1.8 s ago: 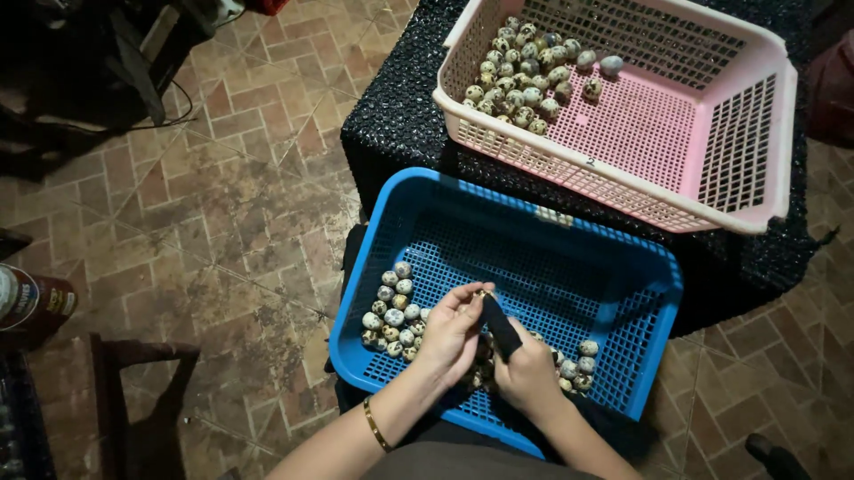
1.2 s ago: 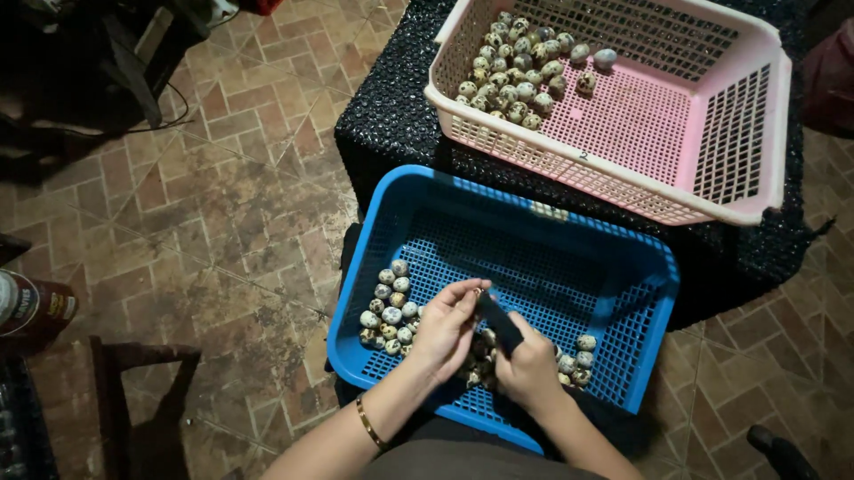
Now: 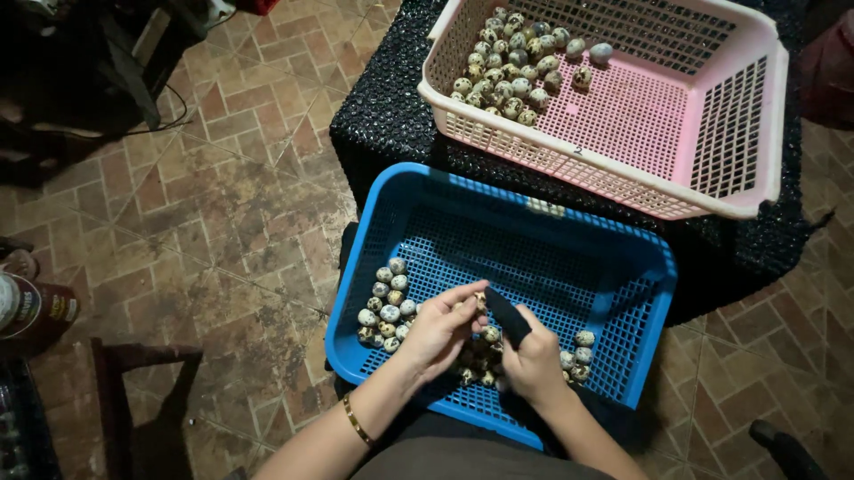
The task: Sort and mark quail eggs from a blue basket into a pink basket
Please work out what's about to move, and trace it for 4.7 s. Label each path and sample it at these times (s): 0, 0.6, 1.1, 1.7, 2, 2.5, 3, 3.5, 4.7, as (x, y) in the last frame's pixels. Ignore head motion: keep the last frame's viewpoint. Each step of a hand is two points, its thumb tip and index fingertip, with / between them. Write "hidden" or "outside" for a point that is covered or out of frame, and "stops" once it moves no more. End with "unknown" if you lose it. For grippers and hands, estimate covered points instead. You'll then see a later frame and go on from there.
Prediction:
right hand: (506, 332)/(500, 321) (506, 331)/(496, 318) (508, 331)/(497, 321) (513, 330)/(499, 316) (510, 327)/(496, 312) (489, 338)/(495, 340) (508, 334)/(506, 336) (507, 340)/(506, 335) (514, 339)/(512, 336)

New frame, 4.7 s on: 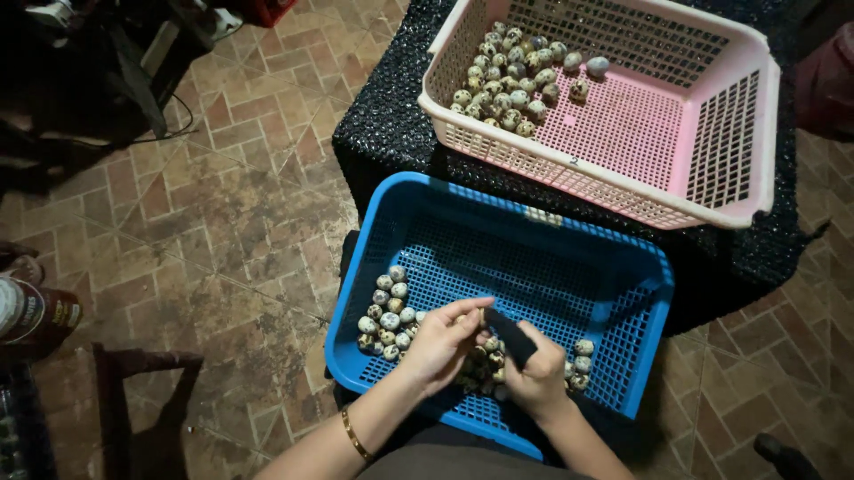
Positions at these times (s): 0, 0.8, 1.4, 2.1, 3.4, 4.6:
black cloth: (510, 337) (518, 329) (511, 344) (506, 346) (595, 334) (500, 319)
left hand: (481, 314)/(493, 301) (482, 315)/(491, 299) (482, 308)/(490, 293) (479, 303)/(486, 290) (442, 144)/(454, 154) (472, 296)/(476, 288)
right hand: (513, 346)/(511, 343) (515, 333)/(512, 344) (506, 346)/(504, 341) (505, 358)/(512, 340) (577, 331)/(575, 332) (495, 333)/(489, 320)

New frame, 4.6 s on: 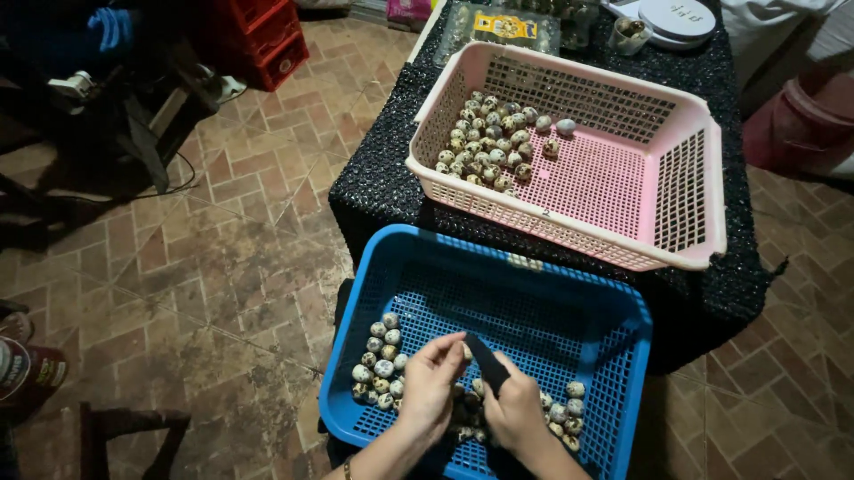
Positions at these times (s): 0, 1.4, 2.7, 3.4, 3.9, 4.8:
black cloth: (488, 364) (495, 361) (491, 371) (487, 370) (520, 370) (553, 379)
handful of speckled quail eggs: (466, 351) (466, 342) (463, 338) (461, 334) (428, 172) (501, 164)
left hand: (460, 342)/(464, 334) (473, 348)/(473, 327) (470, 344)/(466, 326) (465, 340)/(464, 327) (443, 185)/(433, 166) (519, 108)/(529, 108)
right hand: (484, 378)/(478, 365) (492, 374)/(483, 364) (490, 380)/(487, 369) (482, 382)/(481, 372) (510, 384)/(502, 374) (544, 381)/(550, 360)

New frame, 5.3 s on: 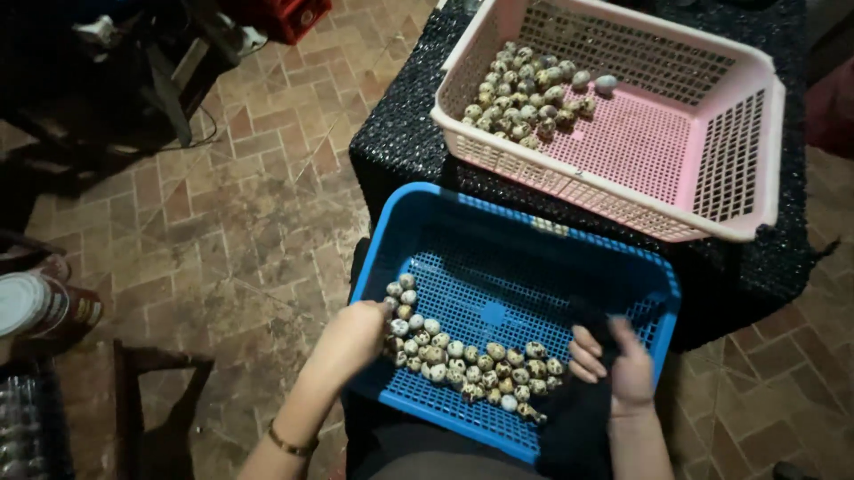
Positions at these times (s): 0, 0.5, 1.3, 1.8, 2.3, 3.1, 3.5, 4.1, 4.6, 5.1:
black cloth: (582, 400) (581, 402) (525, 339) (501, 332) (495, 336) (507, 332) (518, 325) (513, 329) (518, 325) (505, 337)
handful of speckled quail eggs: hidden (400, 299) (459, 316) (465, 313) (471, 312) (479, 313) (491, 317) (488, 311) (490, 313) (483, 308)
left hand: (377, 328)/(380, 328) (411, 319)/(409, 315) (465, 327)/(470, 306) (470, 316)/(469, 300) (463, 310)/(473, 300) (472, 307)/(472, 315) (485, 316)/(490, 302) (482, 310)/(487, 296) (481, 311)/(489, 297) (479, 311)/(480, 295)
right hand: (616, 319)/(602, 349) (616, 316)/(605, 356) (517, 352)/(508, 359) (511, 350)/(493, 334) (509, 352)/(494, 324) (518, 350)/(512, 318) (523, 346)/(517, 316) (522, 345)/(514, 321) (527, 347)/(519, 316) (516, 354)/(510, 325)

